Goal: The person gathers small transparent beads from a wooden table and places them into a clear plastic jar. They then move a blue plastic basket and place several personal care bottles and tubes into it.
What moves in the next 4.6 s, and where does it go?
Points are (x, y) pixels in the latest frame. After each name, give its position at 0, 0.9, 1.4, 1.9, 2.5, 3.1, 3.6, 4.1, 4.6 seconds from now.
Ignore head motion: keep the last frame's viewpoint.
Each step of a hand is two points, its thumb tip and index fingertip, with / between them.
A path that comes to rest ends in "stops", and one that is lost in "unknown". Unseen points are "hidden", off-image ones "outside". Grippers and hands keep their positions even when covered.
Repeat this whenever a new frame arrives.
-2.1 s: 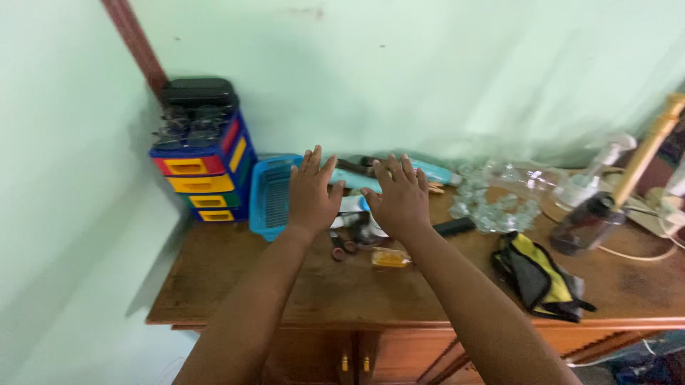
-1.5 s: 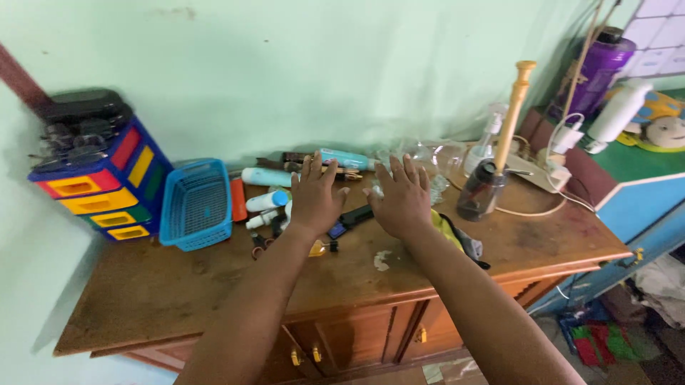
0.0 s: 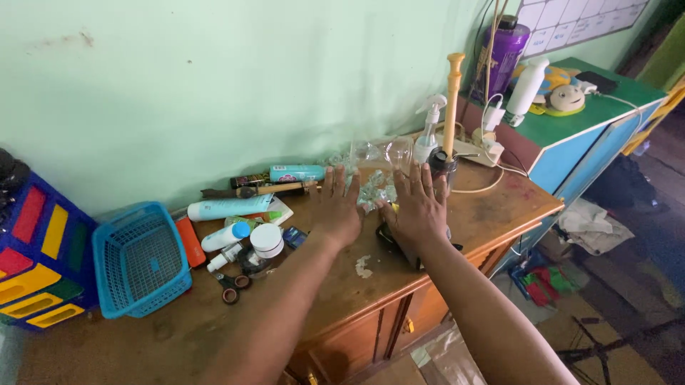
dark bottle with long yellow tube: (443, 160) (443, 160) (443, 160) (443, 160) (443, 160) (449, 161) (507, 161) (529, 169) (530, 160)
left hand: (366, 203)/(356, 175) (399, 187)/(381, 164) (408, 185)/(390, 167) (434, 179)/(414, 158) (463, 184)/(438, 147) (459, 181)/(438, 148) (511, 178)/(496, 142) (537, 183)/(521, 144) (494, 182)/(483, 150)
right hand: (378, 204)/(396, 168) (456, 188)/(439, 165) (481, 179)/(453, 164) (499, 175)/(479, 163) (472, 195)/(491, 157) (458, 192)/(467, 159) (505, 186)/(526, 158) (522, 195)/(546, 168) (508, 193)/(541, 169)

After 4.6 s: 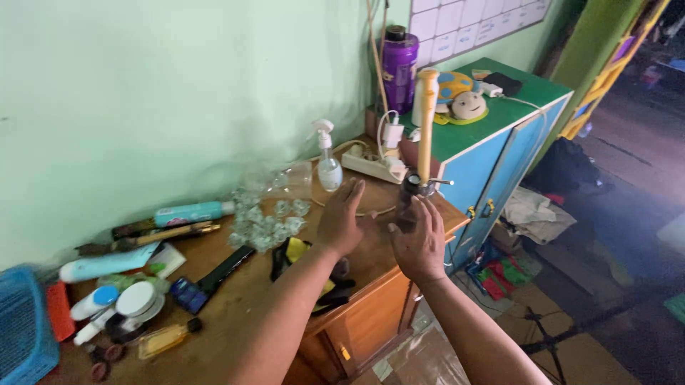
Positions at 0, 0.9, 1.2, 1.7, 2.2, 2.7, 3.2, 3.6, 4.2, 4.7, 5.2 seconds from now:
clear plastic jar: (280, 181) (280, 181) (280, 181) (280, 181) (254, 174) (216, 204) (204, 217) (205, 223) (211, 224) (213, 225) (223, 228)
left hand: (377, 214)/(364, 180) (245, 232)/(233, 205) (254, 216)/(241, 183) (263, 203)/(246, 172) (239, 207)/(214, 171) (236, 233)/(179, 203) (227, 236)/(164, 216) (234, 238)/(173, 228) (238, 242)/(179, 228) (237, 242)/(181, 227) (239, 248)/(188, 224)
right hand: (389, 226)/(415, 198) (298, 228)/(307, 190) (292, 206)/(303, 174) (305, 187)/(309, 169) (276, 171)/(272, 159) (228, 202)/(223, 200) (245, 212)/(237, 180) (257, 213)/(263, 176) (272, 212)/(280, 185) (282, 208)/(285, 182) (286, 207)/(284, 195)

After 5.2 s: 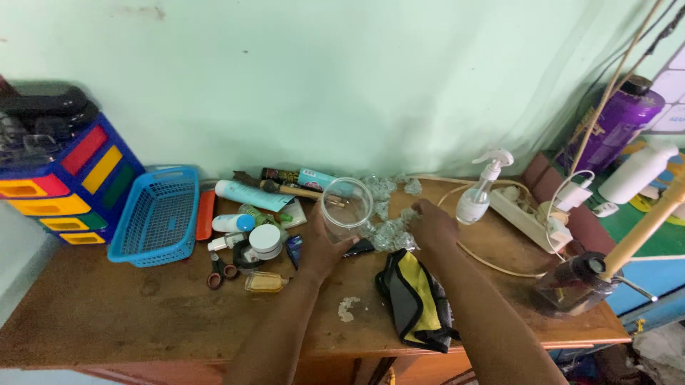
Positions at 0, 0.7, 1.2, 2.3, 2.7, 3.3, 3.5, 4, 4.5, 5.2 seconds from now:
small transparent beads: (410, 217) (361, 177) hidden hidden hidden hidden hidden hidden hidden hidden
small transparent beads: hidden hidden hidden hidden (401, 192) (360, 182) (354, 186) hidden hidden hidden
small transparent beads: hidden hidden hidden hidden hidden hidden hidden hidden (364, 223) (371, 168)
left hand: (357, 240)/(325, 197) (355, 236)/(322, 195) (356, 233)/(319, 195) (354, 229)/(313, 196) (351, 230)/(313, 195) (350, 226)/(312, 194) (350, 225)/(311, 193) (347, 221)/(304, 190) (347, 224)/(305, 191) (350, 224)/(309, 186)
right hand: (411, 219)/(413, 205) (369, 182)/(370, 170) (404, 191)/(409, 173) (400, 210)/(397, 196) (402, 193)/(401, 186) (361, 183)/(359, 173) (355, 185)/(351, 173) (377, 205)/(373, 196) (371, 222)/(372, 219) (374, 173)/(376, 163)

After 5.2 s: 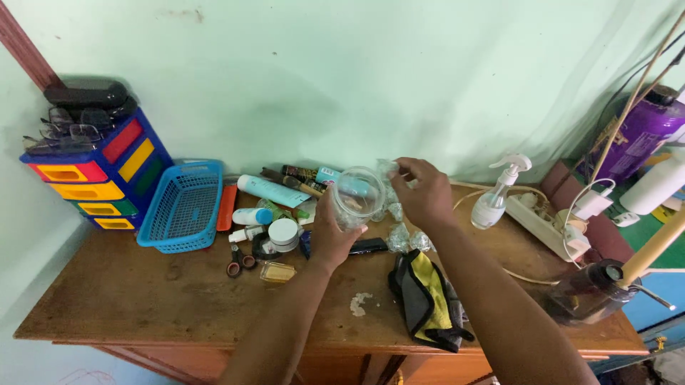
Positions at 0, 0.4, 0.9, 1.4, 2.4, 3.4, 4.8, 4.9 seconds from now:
small transparent beads: hidden hidden hidden hidden (443, 225) (417, 167) hidden hidden
left hand: (365, 223)/(329, 184) (370, 228)/(331, 190) (367, 232)/(324, 189) (376, 186)/(337, 143) (435, 223)/(436, 219) (412, 169)/(414, 166) (389, 180)/(390, 171) (407, 195)/(409, 183)
right hand: (392, 174)/(395, 165) (375, 187)/(381, 167) (373, 185)/(377, 180) (411, 189)/(417, 176) (456, 224)/(451, 217) (429, 169)/(425, 159) (407, 189)/(406, 180) (423, 196)/(419, 183)

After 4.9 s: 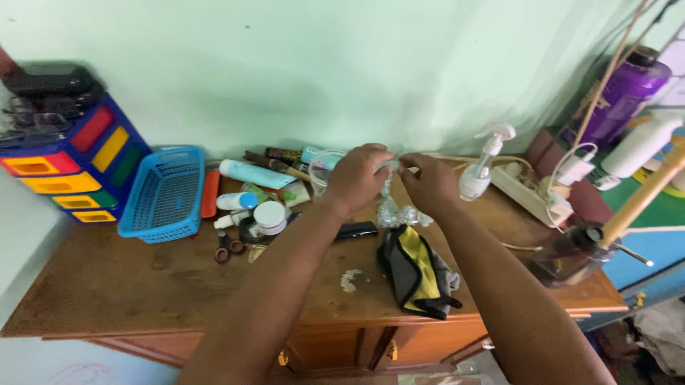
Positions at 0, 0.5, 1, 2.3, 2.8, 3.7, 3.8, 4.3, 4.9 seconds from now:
small transparent beads: hidden (422, 216) (425, 216) (338, 142) (327, 158) hidden hidden hidden hidden
left hand: (388, 170)/(390, 158) (418, 201)/(414, 194) (413, 212)/(418, 214) (331, 141)/(336, 132) (320, 161)/(320, 156) (389, 169)/(390, 163) (400, 178)/(401, 175) (404, 212)/(403, 210) (405, 207)/(409, 206)
right hand: (405, 170)/(401, 158) (439, 201)/(437, 188) (436, 228)/(436, 222) (347, 140)/(347, 134) (332, 158)/(330, 150) (402, 163)/(404, 158) (415, 178)/(416, 169) (415, 213)/(414, 200) (418, 206)/(418, 203)

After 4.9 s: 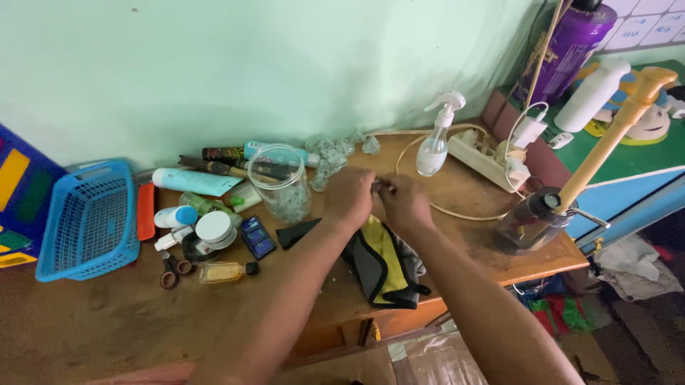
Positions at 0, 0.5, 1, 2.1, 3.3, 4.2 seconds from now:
small transparent beads: (378, 186) (315, 137) (290, 152) hidden hidden hidden
small transparent beads: hidden (346, 204) hidden (354, 202) (370, 159) (265, 158)
left hand: (364, 190)/(368, 187) (304, 145)/(310, 136) (281, 154)/(281, 149) (349, 197)/(350, 195) (364, 165)/(363, 159) (265, 157)/(258, 145)
right hand: (377, 187)/(377, 183) (319, 141)/(319, 134) (293, 154)/(294, 150) (354, 194)/(351, 187) (381, 163)/(379, 152) (282, 158)/(281, 142)

